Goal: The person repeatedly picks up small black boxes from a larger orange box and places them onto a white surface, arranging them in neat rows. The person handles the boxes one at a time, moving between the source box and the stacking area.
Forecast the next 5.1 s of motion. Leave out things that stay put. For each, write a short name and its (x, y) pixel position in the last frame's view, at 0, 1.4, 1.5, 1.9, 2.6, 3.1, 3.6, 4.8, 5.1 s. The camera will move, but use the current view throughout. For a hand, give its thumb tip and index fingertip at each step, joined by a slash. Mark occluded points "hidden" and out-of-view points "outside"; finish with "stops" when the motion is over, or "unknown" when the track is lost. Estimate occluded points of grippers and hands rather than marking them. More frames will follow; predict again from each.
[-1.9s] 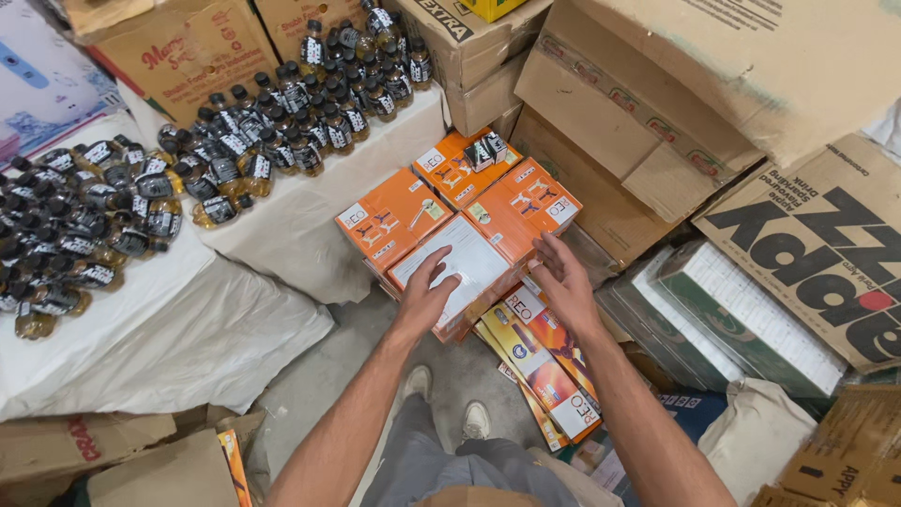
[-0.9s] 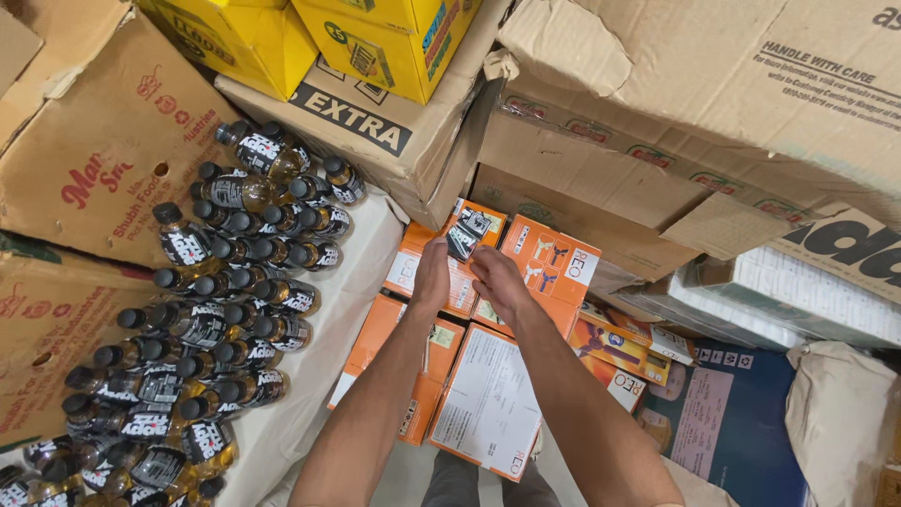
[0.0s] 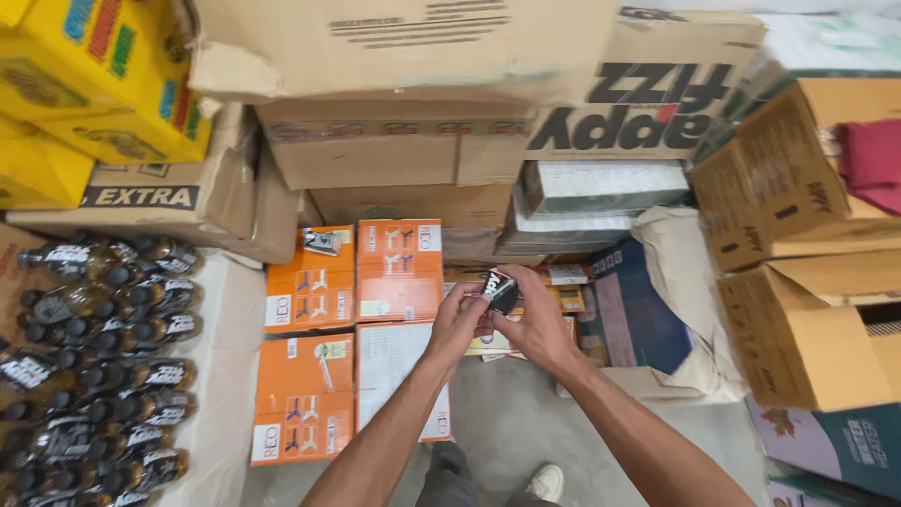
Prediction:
small black Appy drink carton: (500, 292) outside outside outside outside outside outside hidden hidden
left hand: (487, 297)/(487, 289) outside outside outside outside outside outside outside outside
right hand: (494, 316)/(497, 266) outside outside outside outside outside outside outside/(900, 432) (769, 503)/(731, 453)

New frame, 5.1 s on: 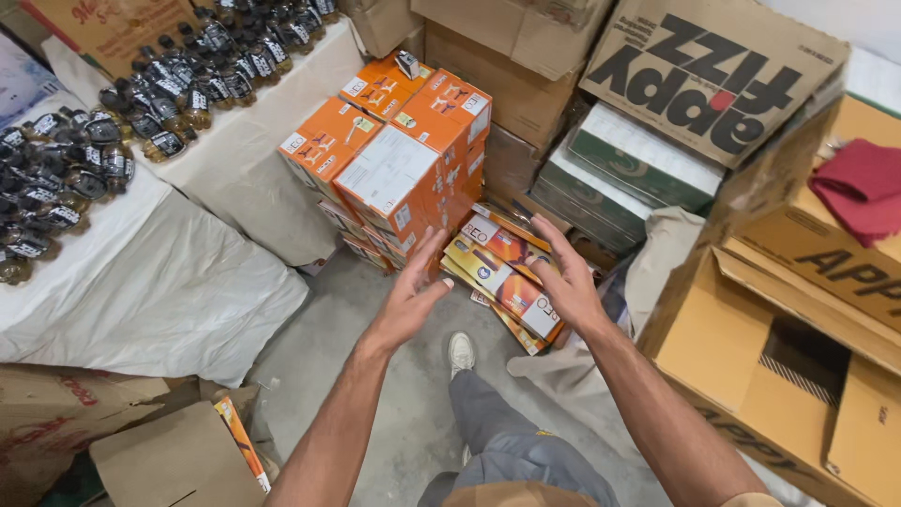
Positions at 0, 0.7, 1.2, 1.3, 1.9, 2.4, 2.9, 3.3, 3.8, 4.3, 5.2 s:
small black Appy drink carton: (408, 63) (408, 63) (408, 63) (408, 63) (417, 72) (466, 95) (575, 259) outside outside outside outside
left hand: (450, 289)/(446, 231) (385, 122)/(378, 96) (384, 62)/(387, 64) (386, 60)/(391, 62) (406, 70)/(404, 73) (460, 91)/(471, 93) (565, 248)/(584, 245) outside outside outside outside
right hand: (531, 265)/(532, 220) (439, 107)/(442, 83) (428, 69)/(436, 50) (424, 67)/(433, 51) (412, 71)/(426, 67) (447, 88)/(478, 70) (546, 262)/(601, 239) outside outside outside outside

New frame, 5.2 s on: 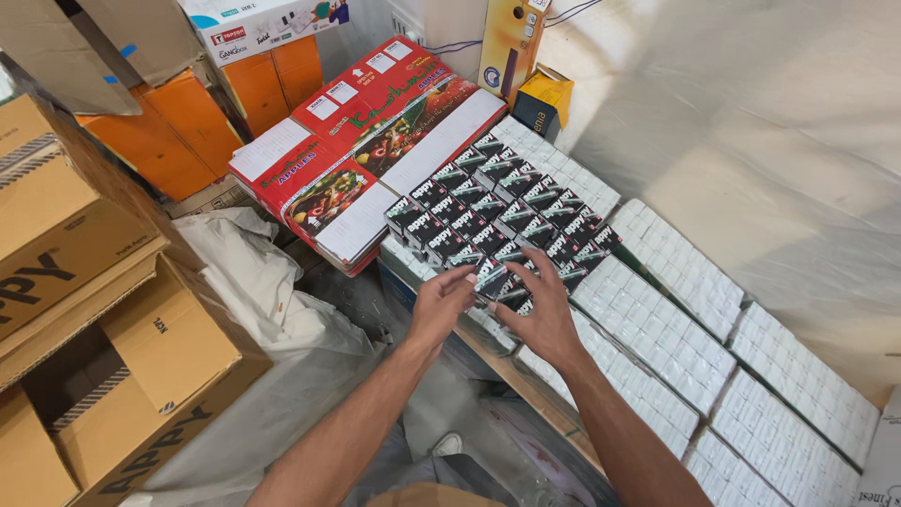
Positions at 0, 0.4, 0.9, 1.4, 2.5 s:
small black Appy drink carton: (496, 276) (474, 210) (493, 194) (493, 194) hidden
left hand: (475, 276)/(473, 266) (463, 218)/(456, 193) (466, 189)/(473, 166) (479, 179)/(490, 159) (504, 212)/(525, 179)
right hand: (491, 305)/(504, 263) (474, 229)/(487, 199) (511, 207)/(540, 183) (531, 206)/(575, 208) (504, 200)/(529, 177)

